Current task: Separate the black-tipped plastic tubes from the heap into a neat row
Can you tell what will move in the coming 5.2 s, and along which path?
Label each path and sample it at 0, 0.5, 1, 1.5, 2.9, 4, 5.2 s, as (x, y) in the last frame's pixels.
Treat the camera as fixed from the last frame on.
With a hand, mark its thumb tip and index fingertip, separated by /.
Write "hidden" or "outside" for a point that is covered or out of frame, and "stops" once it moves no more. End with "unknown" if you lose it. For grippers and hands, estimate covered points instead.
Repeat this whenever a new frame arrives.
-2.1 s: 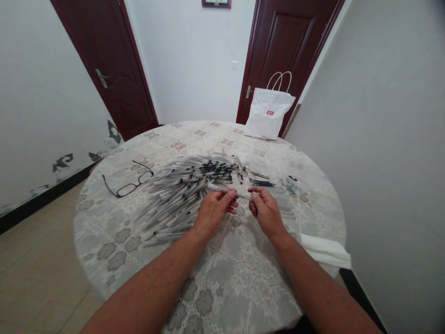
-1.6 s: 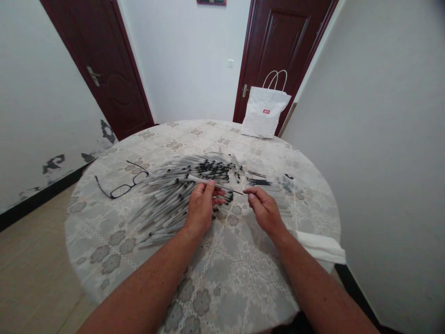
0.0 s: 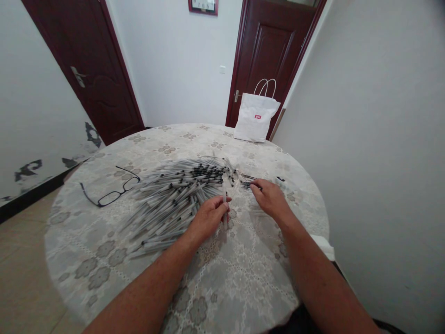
translucent plastic pen barrel: (227, 206) (234, 211) (230, 205) (223, 197) (263, 194) (262, 191) hidden
left hand: (230, 205)/(234, 202) (238, 210)/(236, 222) (232, 201)/(230, 215) (225, 198)/(227, 197) (193, 181)/(191, 182) (200, 182)/(198, 183) (194, 181)/(193, 182)
right hand: (252, 186)/(249, 187) (239, 202)/(237, 207) (243, 198)/(238, 198) (254, 193)/(250, 192) (272, 196)/(269, 194) (269, 193)/(266, 191) (210, 230)/(206, 223)

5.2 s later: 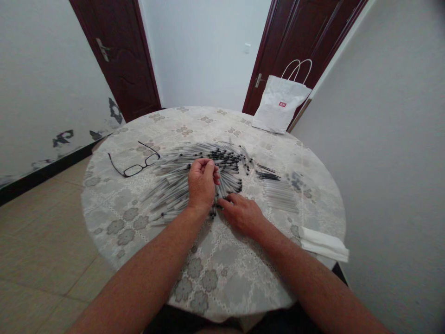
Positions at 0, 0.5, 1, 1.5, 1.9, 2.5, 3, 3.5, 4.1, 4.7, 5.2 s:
translucent plastic pen barrel: (220, 196) (234, 192) (251, 179) (234, 177) (231, 176) (228, 175) stops
left hand: (213, 162)/(212, 163) (214, 163)/(213, 163) (221, 165)/(220, 167) (247, 181)/(248, 183) (245, 179)/(245, 180) (244, 179)/(244, 179) stops
right hand: (223, 211)/(219, 205) (242, 198)/(243, 199) (270, 182)/(268, 176) (260, 184)/(255, 178) (262, 179)/(255, 193) (256, 185)/(252, 188) (258, 182)/(254, 196) (258, 183)/(252, 187) (257, 183)/(251, 194) (255, 186)/(251, 184) (257, 182)/(249, 185)

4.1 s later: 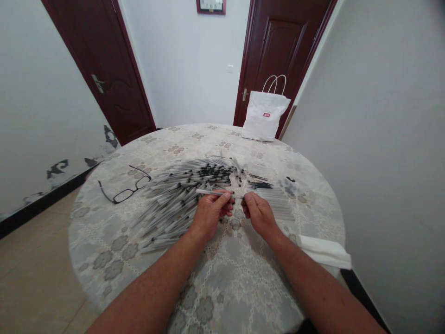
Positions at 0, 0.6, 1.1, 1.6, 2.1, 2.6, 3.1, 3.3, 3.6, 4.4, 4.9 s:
thin black pen refill: hidden hidden hidden hidden hidden hidden hidden hidden hidden (236, 198) (261, 178)
left hand: (231, 194)/(232, 195) (231, 193)/(232, 195) (230, 193)/(231, 194) (230, 193)/(230, 194) (229, 191)/(229, 193) (224, 189)/(222, 191) (223, 187)/(222, 190) (223, 187)/(221, 191) (229, 191)/(227, 193) (221, 188)/(221, 190) (225, 189)/(227, 193)
right hand: (246, 196)/(243, 208) (244, 199)/(242, 197) (247, 195)/(239, 198) (243, 196)/(240, 203) (242, 198)/(239, 195) (242, 200)/(237, 197) (271, 183)/(271, 183) (294, 173)/(300, 163) (243, 199)/(237, 194) (244, 203)/(240, 202) (277, 181)/(273, 182)

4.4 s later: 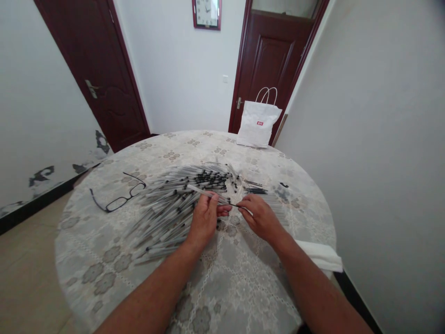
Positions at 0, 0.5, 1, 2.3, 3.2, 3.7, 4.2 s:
translucent plastic pen barrel: (209, 194) (210, 194) (223, 203) (236, 215) (233, 212) (236, 209) (242, 212)
thin black pen refill: (232, 205) (256, 184) (256, 186) hidden hidden hidden hidden
left hand: (218, 195)/(218, 197) (222, 196)/(223, 200) (234, 210)/(235, 207) (238, 213)/(239, 225) (233, 208)/(238, 208) (233, 206)/(233, 205) (235, 210)/(236, 213)
right hand: (240, 210)/(236, 208) (271, 187)/(268, 188) (271, 190)/(267, 191) (239, 209)/(235, 211) (254, 204)/(254, 206) (244, 208)/(239, 206) (250, 218)/(245, 218)

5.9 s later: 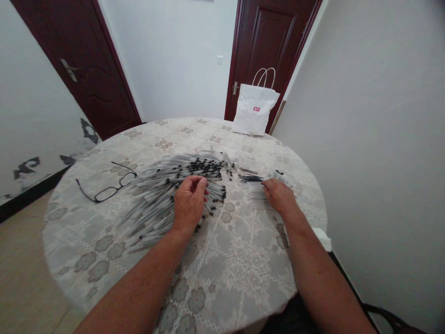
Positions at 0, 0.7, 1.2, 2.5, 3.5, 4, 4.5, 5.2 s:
translucent plastic pen barrel: hidden (205, 207) (219, 199) (211, 189) (210, 189) (206, 187) stops
left hand: (205, 180)/(206, 182) (188, 175)/(194, 177) (188, 176)/(195, 178) (223, 189)/(225, 191) stops
right hand: (265, 187)/(262, 184) (216, 224)/(211, 220) (228, 207)/(224, 205) (234, 193)/(229, 190) (236, 193)/(236, 207) (232, 196)/(232, 196) (236, 193)/(234, 206) (233, 195)/(232, 196)

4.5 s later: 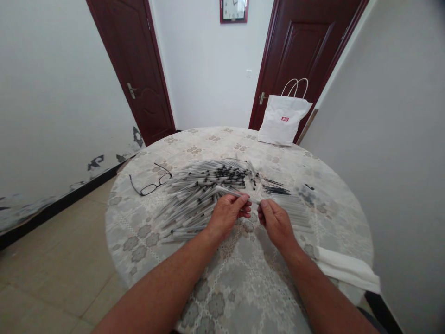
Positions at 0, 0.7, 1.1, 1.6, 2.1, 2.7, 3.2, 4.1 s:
left hand: (250, 196)/(250, 199) (248, 195)/(249, 198) (249, 196)/(249, 198) (248, 195)/(249, 198) (247, 194)/(248, 196) (249, 195)/(249, 197) (248, 194)/(248, 196) (241, 189)/(238, 191)
right hand: (262, 202)/(258, 214) (259, 204)/(257, 205) (259, 204)/(257, 209) (258, 204)/(257, 201) (262, 202)/(257, 198) (263, 200)/(255, 208) (262, 200)/(255, 204) (261, 204)/(255, 203)

